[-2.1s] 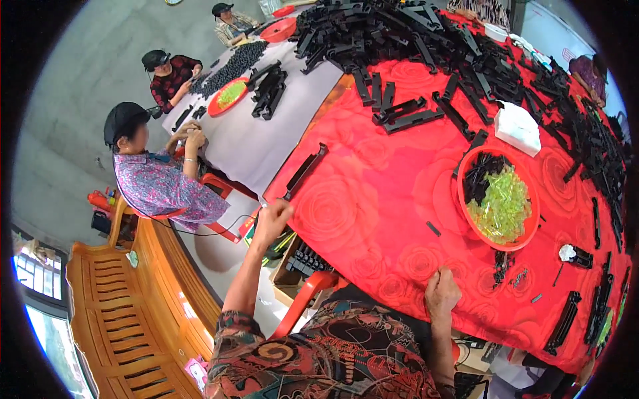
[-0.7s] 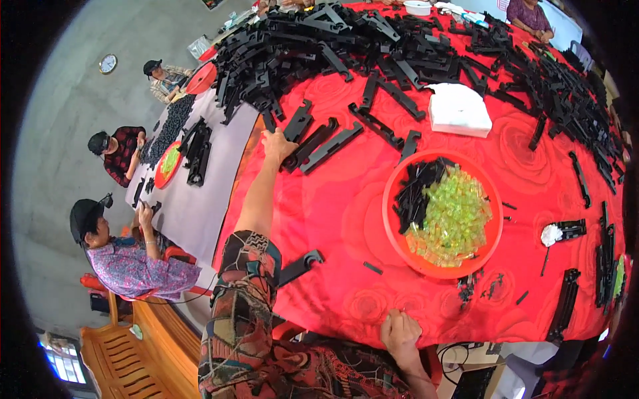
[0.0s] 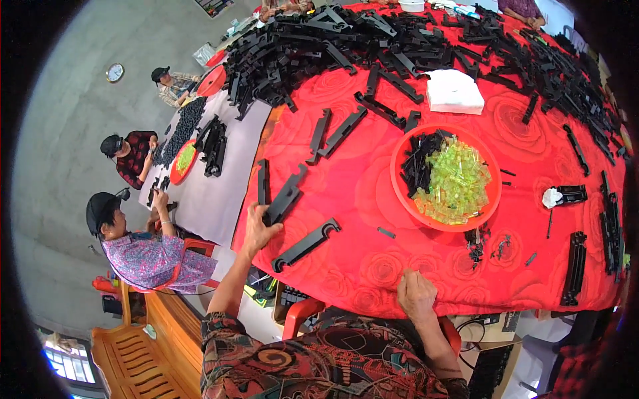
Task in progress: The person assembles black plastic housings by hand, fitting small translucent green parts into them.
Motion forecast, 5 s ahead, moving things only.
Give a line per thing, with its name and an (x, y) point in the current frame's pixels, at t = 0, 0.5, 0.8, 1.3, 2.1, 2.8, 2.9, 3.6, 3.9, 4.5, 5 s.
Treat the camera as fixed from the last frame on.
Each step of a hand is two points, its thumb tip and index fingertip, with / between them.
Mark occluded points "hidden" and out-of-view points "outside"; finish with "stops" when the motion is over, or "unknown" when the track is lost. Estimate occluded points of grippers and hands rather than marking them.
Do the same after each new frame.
pair of black plastic housings: (284, 198) (276, 229) stops
pair of black plastic housings: (332, 133) (334, 130) (335, 128) (294, 175) hidden hidden hidden hidden hidden (270, 199) (270, 199)
black plastic housing: (380, 110) (380, 110) (380, 110) (380, 110) (382, 106) (336, 151) hidden hidden hidden hidden hidden
black plastic housing: (373, 80) (373, 80) (373, 80) (373, 80) (366, 83) (302, 141) stops
black plastic housing: (412, 122) (412, 122) (412, 122) (412, 122) (412, 122) (412, 122) (413, 124) (330, 171) stops
black plastic housing: (401, 86) (401, 86) (401, 86) (401, 86) (401, 86) (401, 86) (401, 86) (387, 95) (406, 110) (332, 143) (336, 141)
left hand: (280, 226)/(266, 206) (327, 147)/(309, 131) (334, 148)/(317, 132) (281, 191)/(275, 166) (370, 121)/(361, 106) (392, 125)/(376, 103) (415, 129)/(397, 112) (398, 106)/(405, 97) (394, 112)/(399, 103) (321, 184)/(330, 171) (306, 211)/(304, 190)
right hand: (405, 279)/(408, 272) (404, 276)/(408, 273) (403, 279)/(407, 278) (404, 279)/(408, 277) (403, 288)/(405, 282) (403, 285)/(406, 278) (402, 287)/(406, 279) (402, 292)/(406, 282) (406, 282)/(408, 278) (408, 275)/(410, 269) (410, 275)/(411, 270)

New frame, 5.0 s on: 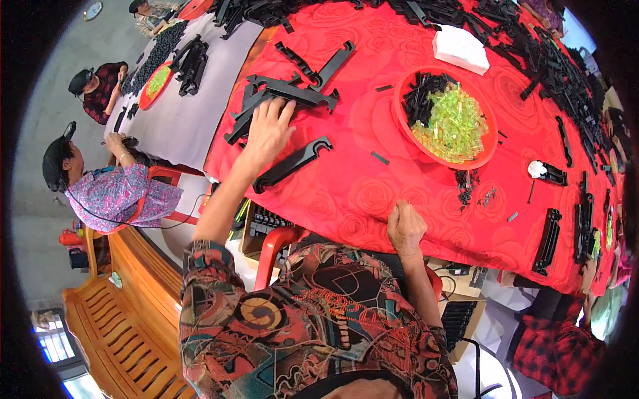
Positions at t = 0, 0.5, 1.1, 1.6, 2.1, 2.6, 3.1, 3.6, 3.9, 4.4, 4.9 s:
black plastic housing: (292, 165) (313, 163) (321, 175) (342, 172) (375, 177) (376, 178) (376, 179) (378, 177) (379, 177) stops
small black plastic strip: (379, 158) (379, 158) (380, 159) (418, 174) (439, 187) stops
left hand: (291, 129)/(294, 105) (299, 176)/(296, 159) (305, 189)/(295, 165) (322, 181)/(317, 172) (354, 176)/(348, 161) (347, 188)/(347, 171) (349, 188)/(347, 172) stops
right hand: (396, 208)/(398, 202) (395, 205)/(399, 201) (383, 166)/(390, 163) (421, 182)/(426, 182) (445, 194)/(450, 197) (477, 204)/(481, 202) (465, 195)/(471, 197) (464, 195)/(470, 199) (466, 195)/(470, 200) (471, 145)/(473, 145) (449, 124)/(453, 121)

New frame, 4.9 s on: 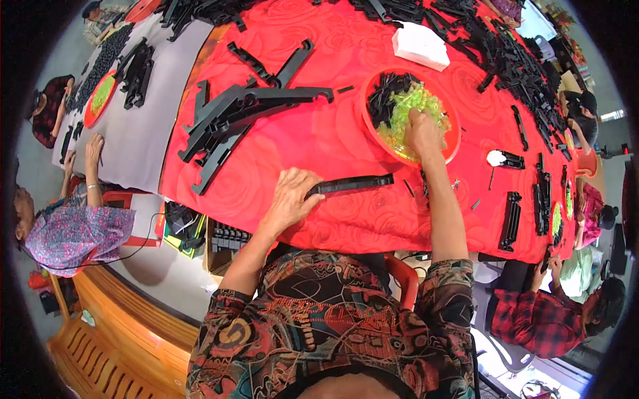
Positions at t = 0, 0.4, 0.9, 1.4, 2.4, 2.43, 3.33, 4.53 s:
black plastic housing: (349, 184) (348, 199) (353, 201) (349, 203) (357, 204) (357, 204) (361, 196) (353, 191)
small translucent green part: hidden hidden (411, 131) (382, 204) (367, 208) (367, 207) (380, 213) (382, 216)
left hand: (321, 197)/(318, 182) (319, 207)/(321, 189) (324, 212)/(324, 194) (319, 215)/(316, 190) (332, 220)/(337, 202) (337, 221)/(343, 203) (333, 209)/(339, 198) (328, 211)/(331, 203)
right hand: (410, 124)/(413, 120) (404, 123)/(409, 118) (415, 135)/(417, 128) (393, 198)/(397, 199) (377, 208)/(382, 209) (376, 209)/(382, 210) (391, 216)/(394, 219) (393, 216)/(397, 218)

